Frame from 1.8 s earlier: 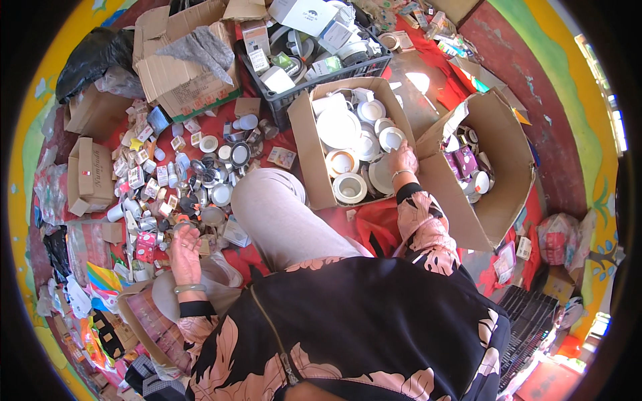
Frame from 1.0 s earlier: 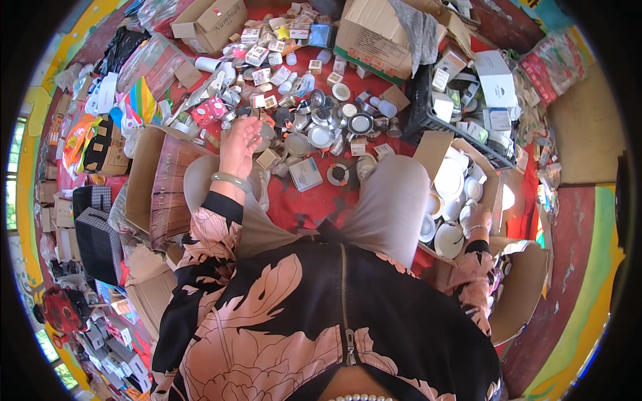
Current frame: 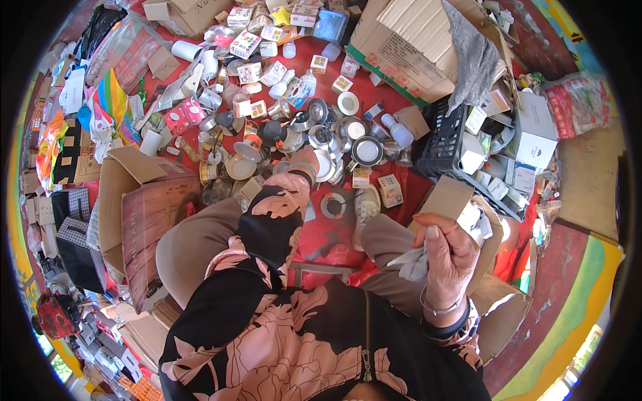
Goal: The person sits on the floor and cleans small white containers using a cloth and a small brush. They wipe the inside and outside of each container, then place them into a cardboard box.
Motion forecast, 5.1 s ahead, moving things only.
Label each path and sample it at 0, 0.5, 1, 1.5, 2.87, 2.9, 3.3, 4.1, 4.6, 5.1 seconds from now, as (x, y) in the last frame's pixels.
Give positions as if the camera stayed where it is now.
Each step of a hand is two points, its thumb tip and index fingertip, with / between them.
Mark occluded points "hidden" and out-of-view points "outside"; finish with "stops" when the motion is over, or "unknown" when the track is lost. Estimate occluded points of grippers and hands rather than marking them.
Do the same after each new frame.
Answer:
round white and silver downlight with orange driver: (321, 165) (320, 164) (267, 231) (202, 179) (260, 203) (261, 198) (263, 213) (291, 189) (272, 175) (256, 183)
grey-white cleaning cloth: (412, 264) (432, 239) (441, 211) (424, 175) (316, 109) (318, 107) (276, 113) (274, 151) (262, 182) (335, 138)
left hand: (312, 155)/(308, 154) (308, 152)/(308, 152) (234, 180)/(272, 151) (189, 135)/(214, 87) (231, 149)/(293, 118) (228, 144)/(293, 116) (229, 145)/(298, 119) (223, 129)/(290, 119) (224, 129)/(273, 109) (207, 136)/(262, 112)
right hand: (431, 225)/(420, 218) (458, 198)/(446, 190) (465, 181)/(449, 173) (444, 169)/(443, 134) (308, 169)/(313, 115) (313, 168)/(323, 115) (291, 173)/(276, 122) (328, 228)/(280, 212) (290, 221)/(262, 206) (344, 163)/(337, 146)

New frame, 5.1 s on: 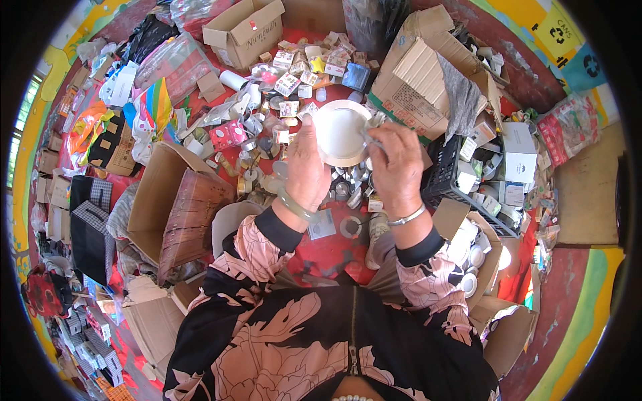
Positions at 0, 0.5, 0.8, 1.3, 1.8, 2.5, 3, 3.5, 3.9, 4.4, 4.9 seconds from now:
round white and silver downlight with orange driver: (342, 133) (340, 135) (348, 149) (348, 142) (368, 128) (340, 144) (346, 164) (342, 166) (349, 165) (344, 153) (353, 159)
grey-white cleaning cloth: (373, 130) (329, 163) (346, 150) (380, 136) (389, 157) (419, 141) (366, 131) (364, 134) (371, 132) (428, 140) (400, 141)
left hand: (301, 118)/(330, 115) (305, 123)/(329, 122) (326, 133)/(344, 131) (332, 141)/(329, 129) (318, 118)/(324, 108) (302, 115)/(341, 104) (339, 147)/(364, 131) (333, 142)/(359, 134) (342, 151)/(363, 134) (298, 133)/(358, 115) (324, 141)/(357, 123)
right hand: (377, 147)/(375, 133) (350, 180)/(341, 174) (360, 154)/(353, 141) (388, 140)/(387, 129) (390, 145)/(396, 135) (442, 138)/(442, 124) (360, 172)/(355, 163) (359, 174)/(353, 165) (366, 169)/(358, 159) (448, 132)/(447, 120) (416, 145)/(417, 133)

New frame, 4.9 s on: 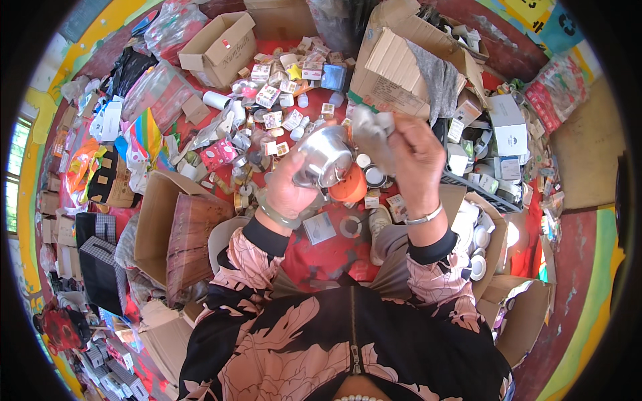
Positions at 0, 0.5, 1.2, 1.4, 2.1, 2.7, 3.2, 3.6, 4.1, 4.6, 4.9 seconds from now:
round white and silver downlight with orange driver: (328, 160) (316, 156) (323, 154) (321, 155) (323, 161) (316, 154) (318, 155) (313, 154) (303, 143) (334, 152) (351, 161)
grey-white cleaning cloth: (372, 135) (327, 137) (345, 131) (372, 124) (335, 154) (335, 166) (331, 152) (342, 189) (353, 175) (377, 169) (399, 169)
left hand: (294, 149)/(328, 125) (289, 136)/(323, 116) (289, 134)/(318, 121) (289, 131)/(323, 121) (304, 137)/(331, 129) (298, 135)/(324, 125) (299, 134)/(326, 125) (293, 134)/(321, 125) (269, 132)/(301, 118) (306, 137)/(335, 125) (323, 146)/(344, 136)
right hand: (389, 137)/(386, 124) (350, 162)/(345, 155) (372, 140)/(370, 128) (386, 140)/(386, 120) (347, 156)/(345, 149) (344, 177)/(334, 173) (346, 160)/(343, 154) (343, 165)/(340, 159) (363, 142)/(359, 129) (393, 125)/(382, 116) (400, 129)/(391, 121)

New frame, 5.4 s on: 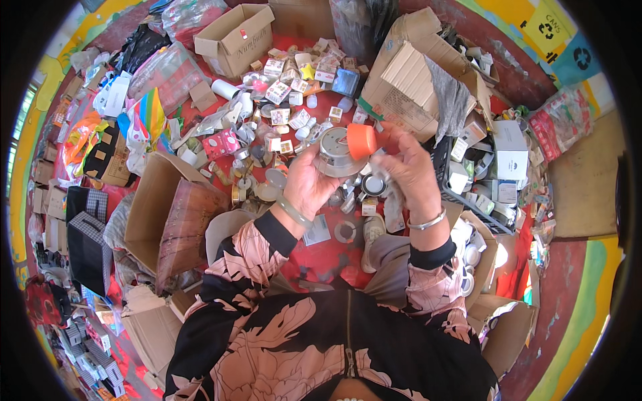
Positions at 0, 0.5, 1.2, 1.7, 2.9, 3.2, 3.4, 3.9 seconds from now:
round white and silver downlight with orange driver: (344, 149) (348, 155) (345, 160) (337, 165) (351, 153) (348, 153) (354, 160) (359, 170)
grey-white cleaning cloth: (389, 190) (377, 172) (379, 167) (332, 155) (378, 151) (382, 150) (386, 156) (391, 164)
left hand: (320, 139)/(340, 130) (338, 147)/(343, 135) (347, 158)/(348, 140) (333, 146)/(341, 131) (336, 171)/(338, 121) (337, 175)/(338, 119) (349, 193)/(345, 127) (353, 203)/(355, 138)
right hand: (376, 152)/(382, 130) (361, 172)/(375, 132) (368, 166)/(376, 136) (347, 164)/(341, 140) (383, 156)/(380, 133) (385, 152)/(395, 128) (392, 159)/(392, 141) (388, 159)/(385, 147)

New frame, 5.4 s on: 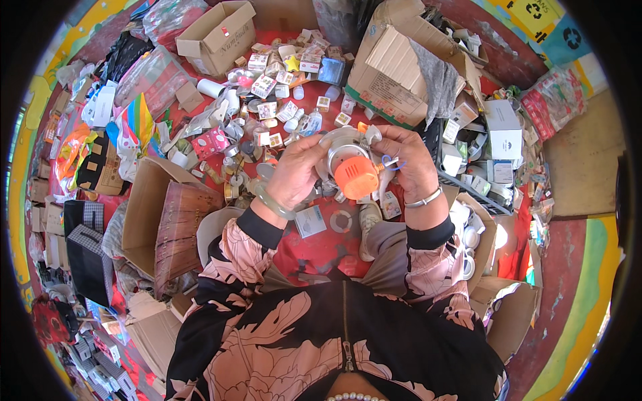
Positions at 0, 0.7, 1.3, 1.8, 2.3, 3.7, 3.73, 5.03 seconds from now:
round white and silver downlight with orange driver: (350, 164) (341, 163) (335, 148) (321, 137) (334, 140) (332, 128) stops
grey-white cleaning cloth: (373, 138) (378, 177) (349, 166) (325, 159) (336, 161) (346, 145) (346, 146) (366, 116)
left hand: (325, 142)/(338, 139) (322, 145)/(334, 144) (313, 140)/(320, 136) (301, 139)/(309, 133) (311, 138)/(320, 129) (310, 127)/(317, 117) (313, 127)/(319, 117) (309, 129)/(315, 111)
right hand: (373, 138)/(366, 129) (370, 142)/(372, 141) (367, 142)/(361, 133) (341, 155)/(343, 147) (363, 136)/(359, 125) (349, 147)/(356, 134) (349, 148)/(356, 136) (367, 126)/(369, 116)

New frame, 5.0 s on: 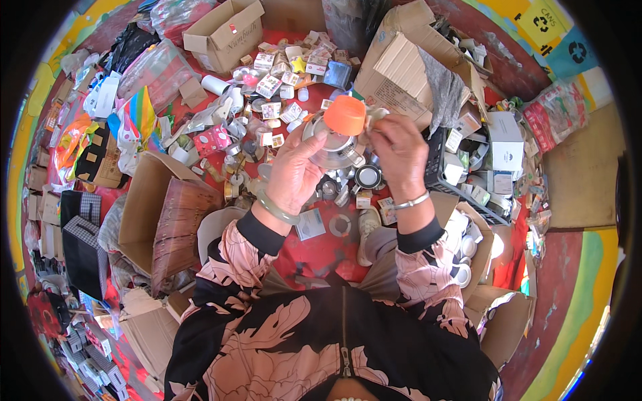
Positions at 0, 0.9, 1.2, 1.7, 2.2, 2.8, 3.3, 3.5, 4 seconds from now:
round white and silver downlight with orange driver: (338, 131) (341, 131) (355, 139) (347, 132) (350, 143) (327, 126) (325, 133) (331, 135) (342, 144)
grey-white cleaning cloth: (375, 122) (349, 133) (372, 127) (363, 132) (364, 122) (400, 152) (398, 159) (379, 176) (381, 175)
left hand: (319, 133)/(325, 115) (335, 141)/(334, 118) (349, 155)/(345, 122) (328, 137)/(333, 110) (338, 148)/(341, 121) (303, 126)/(308, 104) (305, 129)/(313, 115) (311, 130)/(318, 115) (311, 137)/(327, 131)
right hand: (375, 133)/(378, 122) (355, 153)/(351, 143) (372, 143)/(369, 134) (374, 147)/(371, 137) (365, 142)/(365, 136) (433, 140)/(429, 133) (403, 127)/(398, 124) (370, 142)/(365, 138) (376, 144)/(369, 141)

